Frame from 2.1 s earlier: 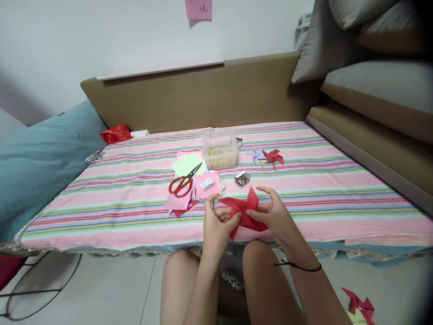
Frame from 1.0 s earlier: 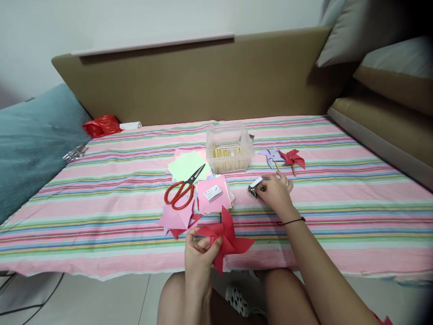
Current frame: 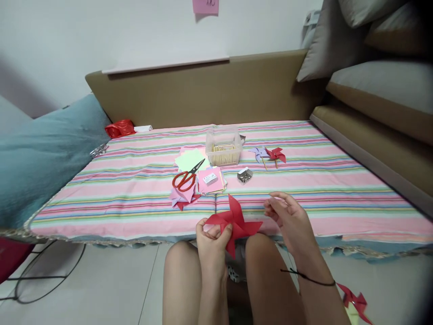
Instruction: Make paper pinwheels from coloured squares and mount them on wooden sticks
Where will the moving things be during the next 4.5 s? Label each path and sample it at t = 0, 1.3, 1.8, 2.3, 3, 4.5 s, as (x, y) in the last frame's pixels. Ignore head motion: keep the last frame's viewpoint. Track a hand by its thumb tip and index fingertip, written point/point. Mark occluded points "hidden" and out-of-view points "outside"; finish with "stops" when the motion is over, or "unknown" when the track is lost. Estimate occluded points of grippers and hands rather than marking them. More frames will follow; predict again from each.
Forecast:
large red paper pinwheel: (233, 225) (253, 247) (254, 250) (256, 251) (259, 263) (269, 268)
small metal pin: hidden (256, 259) (257, 261) hidden hidden (271, 274)
left hand: (232, 222)/(210, 220) (250, 252)/(217, 241) (252, 256)/(219, 242) (255, 258)/(221, 244) (258, 267)/(225, 247) (277, 279)/(237, 240)
right hand: (270, 197)/(271, 197) (261, 256)/(259, 264) (264, 256)/(262, 262) (262, 258)/(263, 261) (266, 270)/(278, 228) (277, 273)/(284, 227)

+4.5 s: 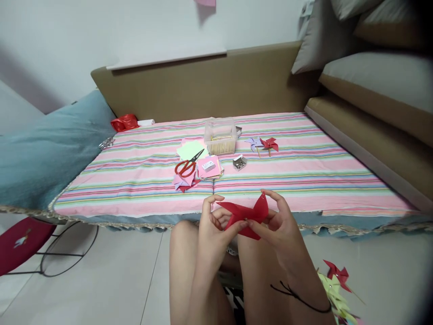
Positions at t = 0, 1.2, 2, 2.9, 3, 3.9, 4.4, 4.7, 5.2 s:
large red paper pinwheel: (246, 217) (194, 147) (194, 153) (205, 148) (207, 148) (215, 150) (217, 150) (219, 150) (216, 152)
left hand: (249, 221)/(223, 201) (191, 144)/(185, 146) (190, 149)/(185, 149) (205, 144)/(199, 142) (207, 143)/(201, 141) (213, 145)/(206, 142) stops
right hand: (250, 217)/(261, 192) (211, 135)/(213, 137) unknown

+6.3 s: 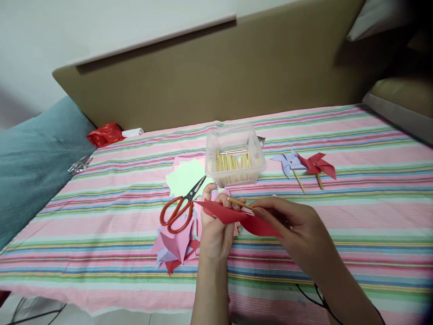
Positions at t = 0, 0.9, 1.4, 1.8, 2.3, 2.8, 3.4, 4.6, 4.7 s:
large red paper pinwheel: (238, 218) (232, 234) (233, 231) (233, 230) (231, 229) (232, 232) (233, 231) (232, 201) (232, 201)
wooden stick: (246, 206) (245, 219) (246, 217) (245, 216) (245, 216) (245, 217) (246, 217) hidden hidden
left hand: (235, 208)/(212, 188) (217, 211)/(206, 198) (219, 209)/(209, 198) (222, 211)/(210, 198) (222, 206)/(210, 198) (221, 212)/(210, 202) (223, 212)/(210, 201) (229, 198)/(205, 194) (228, 198)/(205, 194)
right hand: (256, 210)/(246, 211) (253, 216)/(249, 229) (255, 215)/(249, 226) (256, 214)/(248, 223) (256, 215)/(249, 220) (253, 217)/(245, 220) (254, 218)/(245, 220) (239, 208)/(246, 225) (238, 208)/(244, 225)

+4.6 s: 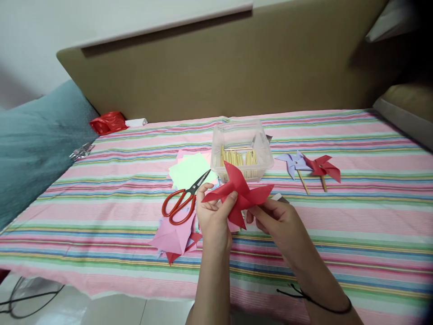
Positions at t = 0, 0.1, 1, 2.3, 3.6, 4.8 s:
large red paper pinwheel: (239, 195) (239, 195) (235, 172) (250, 171) (251, 173) (343, 134)
small metal pin: hidden hidden (235, 173) (251, 171) (252, 174) (350, 133)
wooden stick: hidden hidden (252, 200) (261, 200) (264, 204) (354, 165)
left hand: (236, 192)/(211, 187) (236, 192)/(211, 187) (213, 179)/(213, 178) (241, 184)/(240, 188) (243, 187)/(240, 196) (271, 194)/(262, 188)
right hand: (246, 203)/(251, 220) (245, 203)/(250, 220) (258, 219)/(256, 221) (263, 226)/(263, 226) (266, 229)/(267, 230) (346, 184)/(341, 189)

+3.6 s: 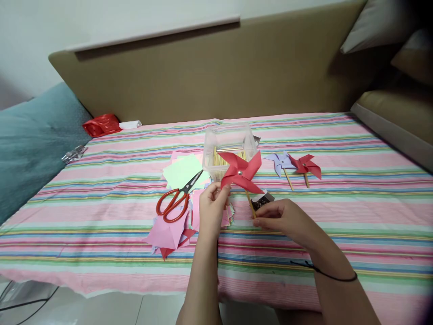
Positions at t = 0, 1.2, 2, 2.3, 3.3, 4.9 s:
large red paper pinwheel: (239, 172) (322, 136) (336, 161) (332, 161) (330, 165) (330, 165)
small metal pin: (239, 172) (323, 135) hidden hidden hidden hidden
wooden stick: (249, 200) (324, 163) (344, 181) (340, 180) (342, 184) (342, 184)
pink paper square with diagonal cuts: (197, 210) (197, 210) (197, 210) (197, 210) (197, 210) (214, 197)
small white labelled box: hidden (210, 204) hidden hidden (211, 204) (184, 201)
left hand: (231, 184)/(229, 193) (256, 190)/(248, 186) (223, 186)/(219, 186) (220, 185)/(217, 185) (219, 209)/(209, 195) (187, 192)/(185, 199)
right hand: (251, 222)/(253, 223) (321, 180)/(318, 185) (352, 194)/(347, 198) (350, 194)/(349, 196) (289, 190)/(288, 194) (223, 201)/(227, 208)

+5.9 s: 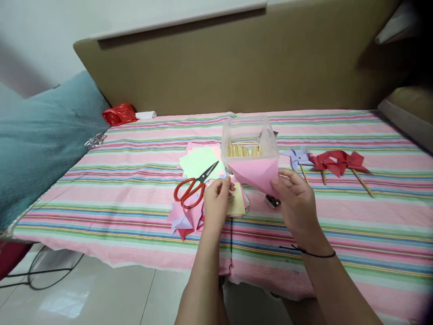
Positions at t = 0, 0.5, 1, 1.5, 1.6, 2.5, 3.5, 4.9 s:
pink paper square with diagonal cuts: (256, 174) (259, 181) (261, 187) (263, 188) (268, 188) (285, 193) (280, 187) (274, 210)
left hand: (230, 176)/(234, 188) (248, 185)/(244, 177) (263, 194)/(255, 179) (270, 190)/(261, 177) (278, 193)/(267, 182) (297, 192)/(284, 182) (295, 187)/(277, 176) (279, 189)/(272, 180)
right hand: (271, 180)/(272, 172) (282, 185)/(273, 192) (286, 190)/(278, 193) (286, 194)/(284, 196) (285, 194)/(286, 196) (299, 193)/(304, 195) (303, 188)/(313, 171) (283, 203)/(289, 183)

